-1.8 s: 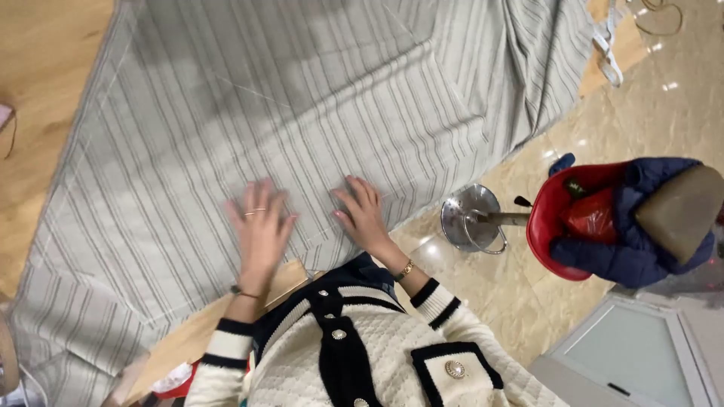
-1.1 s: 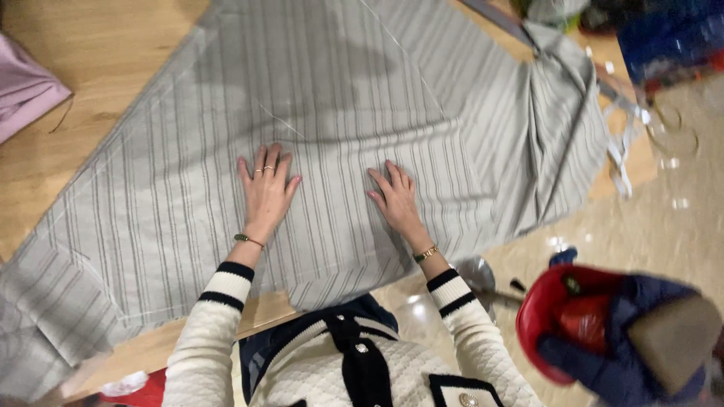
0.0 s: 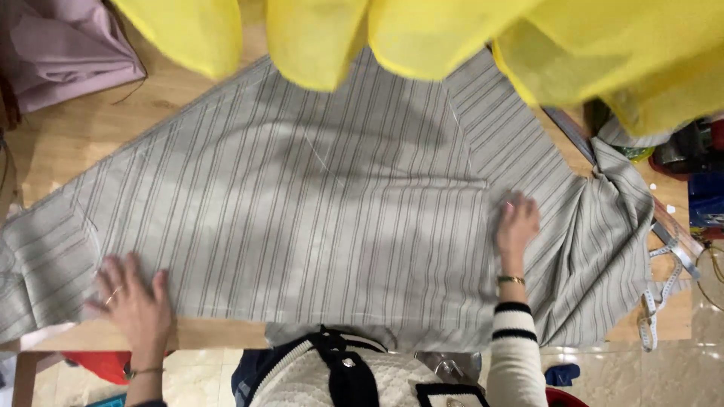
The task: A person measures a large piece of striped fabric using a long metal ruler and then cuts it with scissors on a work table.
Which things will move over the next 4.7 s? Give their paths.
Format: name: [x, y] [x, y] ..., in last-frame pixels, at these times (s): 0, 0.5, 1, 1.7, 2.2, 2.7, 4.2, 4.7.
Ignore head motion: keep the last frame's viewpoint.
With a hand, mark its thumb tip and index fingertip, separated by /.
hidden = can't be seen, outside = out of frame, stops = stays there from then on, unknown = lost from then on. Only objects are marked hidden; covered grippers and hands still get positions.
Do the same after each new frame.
grey striped cut fabric panel: [317, 198] [318, 177] [318, 177] [318, 177] [318, 177] [318, 177] [318, 196] [315, 196]
large grey striped fabric: [543, 215] [540, 253] [536, 273] [578, 288] [569, 262] [558, 253] [533, 185] [533, 185]
left hand: [161, 273]/[129, 255] [151, 303]/[118, 286] [282, 363]/[247, 354] [347, 328]/[329, 321] [274, 353]/[251, 361] [255, 350]/[236, 363] [500, 311]/[495, 317] [462, 276]/[442, 255]
right hand: [510, 203]/[521, 190] [542, 260]/[551, 244] [542, 258]/[550, 247] [533, 246]/[536, 234] [534, 247]/[538, 233] [539, 263]/[544, 244] [446, 73]/[454, 67] [419, 65]/[426, 50]

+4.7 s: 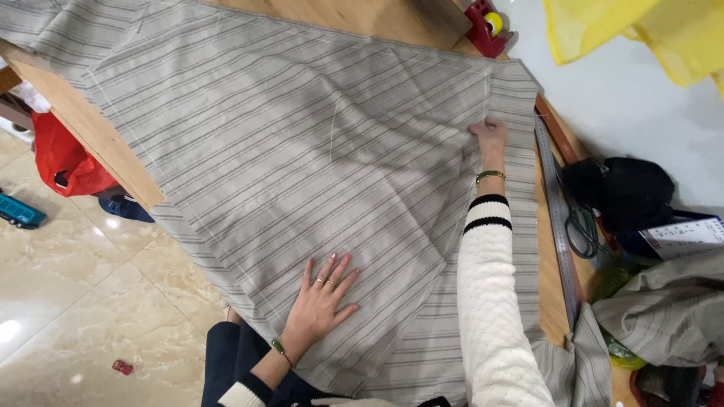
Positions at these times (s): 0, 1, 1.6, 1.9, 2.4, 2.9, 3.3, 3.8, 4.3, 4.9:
grey striped cut fabric panel: [311, 170] [330, 171] [334, 164] [328, 162] [319, 159] [309, 181] [301, 188] [293, 178] [297, 180] [307, 168]
left hand: [361, 306]/[359, 270] [346, 326]/[347, 290] [190, 261]/[175, 229] [152, 219]/[140, 192] [144, 91]/[127, 62] [218, 84]/[220, 59] [220, 43]/[216, 21] [264, 54]/[265, 34] [269, 53]/[274, 37] [250, 117]/[260, 91]
right hand: [468, 125]/[482, 120] [402, 256]/[415, 238] [279, 236]/[288, 212] [229, 215]/[241, 197] [260, 147]/[276, 132] [335, 109]/[352, 101] [383, 79]/[402, 72] [397, 71]/[413, 62] [403, 58]/[418, 53] [416, 211]/[432, 212]

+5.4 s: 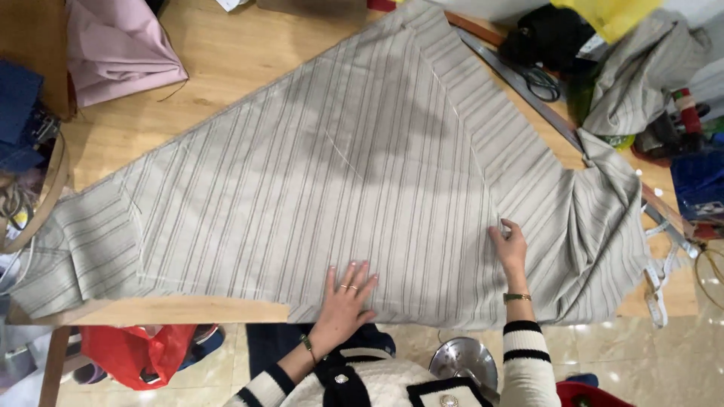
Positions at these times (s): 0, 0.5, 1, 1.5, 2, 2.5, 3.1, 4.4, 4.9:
grey striped cut fabric panel: [334, 192] [335, 190] [348, 203] [361, 205] [369, 209] [388, 214] [374, 205] [363, 229] [336, 202]
left hand: [377, 315]/[378, 275] [420, 384]/[424, 373] [474, 348]/[471, 337] [495, 312]/[492, 312] [492, 308]/[491, 309] [516, 313]/[513, 315] [493, 309]/[491, 308] [359, 271]/[347, 259] [268, 286]/[258, 277]
right hand: [492, 227]/[501, 221] [495, 234]/[501, 229] [496, 208]/[496, 204] [471, 163]/[477, 143] [471, 168]/[469, 160] [489, 158]/[487, 155] [478, 172]/[476, 168] [474, 253]/[477, 235] [436, 244]/[442, 225]

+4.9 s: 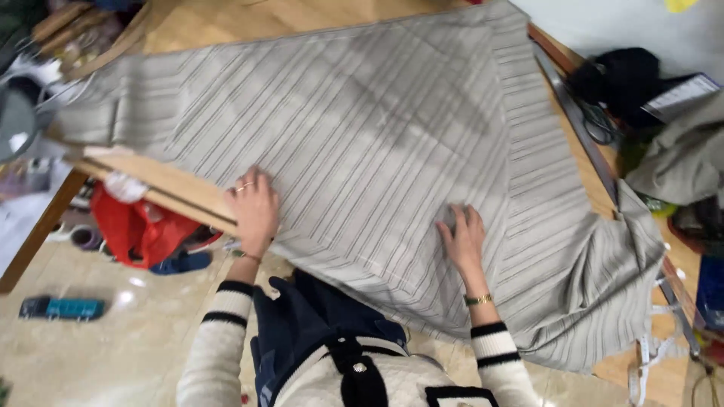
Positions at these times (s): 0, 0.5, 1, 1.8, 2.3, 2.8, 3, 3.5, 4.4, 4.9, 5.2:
grey striped cut fabric panel: [362, 141] [344, 165] [337, 182] [372, 155] [384, 160] [370, 155] [368, 152] [353, 142] [347, 139] [347, 147] [342, 143]
large grey striped fabric: [549, 237] [549, 237] [549, 237] [549, 237] [549, 237] [549, 237] [549, 237] [549, 237] [534, 248] [541, 265] [541, 265]
left hand: [272, 192]/[266, 180] [266, 171]/[258, 171] [267, 168]/[256, 165] [304, 163]/[289, 147] [215, 115]/[195, 92] [267, 139]/[262, 113] [234, 117]/[230, 87] [272, 160]/[269, 129] [394, 309]/[409, 278] [400, 345]/[412, 337] [365, 282]/[373, 261]
right hand: [441, 221]/[454, 206] [443, 79]/[452, 64] [435, 28]/[436, 12] [418, 160]/[428, 143] [374, 195]/[389, 176] [311, 232]/[334, 215] [337, 260]/[360, 245] [424, 306]/[449, 307] [467, 308]/[475, 320] [443, 310]/[464, 294] [403, 307]/[413, 289]

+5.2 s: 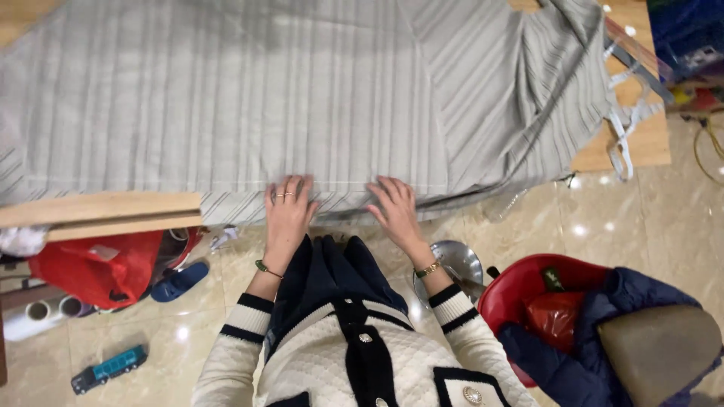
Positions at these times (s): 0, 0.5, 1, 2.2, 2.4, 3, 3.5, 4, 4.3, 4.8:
grey striped cut fabric panel: [243, 85] [273, 99] stops
large grey striped fabric: [475, 90] [475, 90] [492, 93] [490, 97] [492, 101] [495, 137] [498, 184] [502, 198] [504, 202] [499, 195]
left hand: [316, 202]/[310, 179] [305, 252]/[293, 233] [341, 253]/[332, 247] [444, 201]/[414, 214] [435, 198]/[410, 214] [427, 254]/[431, 251] [423, 270]/[427, 262] [454, 279]/[456, 266] [459, 273]/[456, 266] [506, 315]/[500, 297]
right hand: [366, 206]/[367, 184] [409, 226]/[416, 216] [461, 204]/[470, 191] outside outside [676, 206]/[664, 202] outside outside outside outside

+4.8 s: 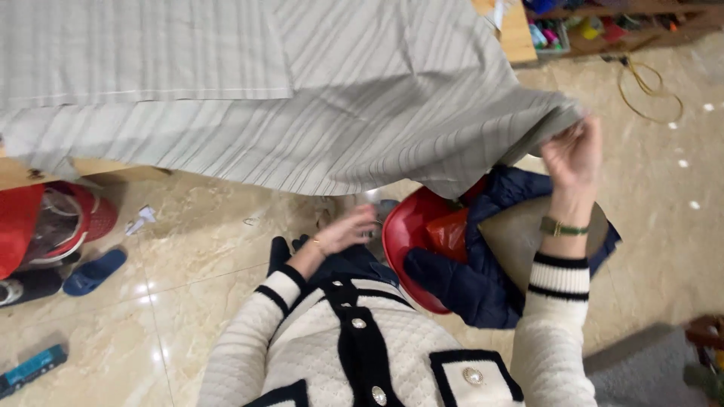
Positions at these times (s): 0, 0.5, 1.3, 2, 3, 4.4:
large grey striped fabric: [345, 90] [334, 62] [339, 79] [354, 90] [346, 78] [347, 77]
left hand: [372, 216]/[375, 206] [409, 187]/[394, 153] [395, 185]/[399, 192] [375, 202]/[382, 180] [340, 204]/[337, 188] [221, 154]/[228, 155]
right hand: [578, 113]/[579, 108] [441, 166]/[436, 164] [428, 169]/[419, 168] [502, 159]/[525, 148] [526, 143]/[523, 119] [540, 113]/[542, 102]

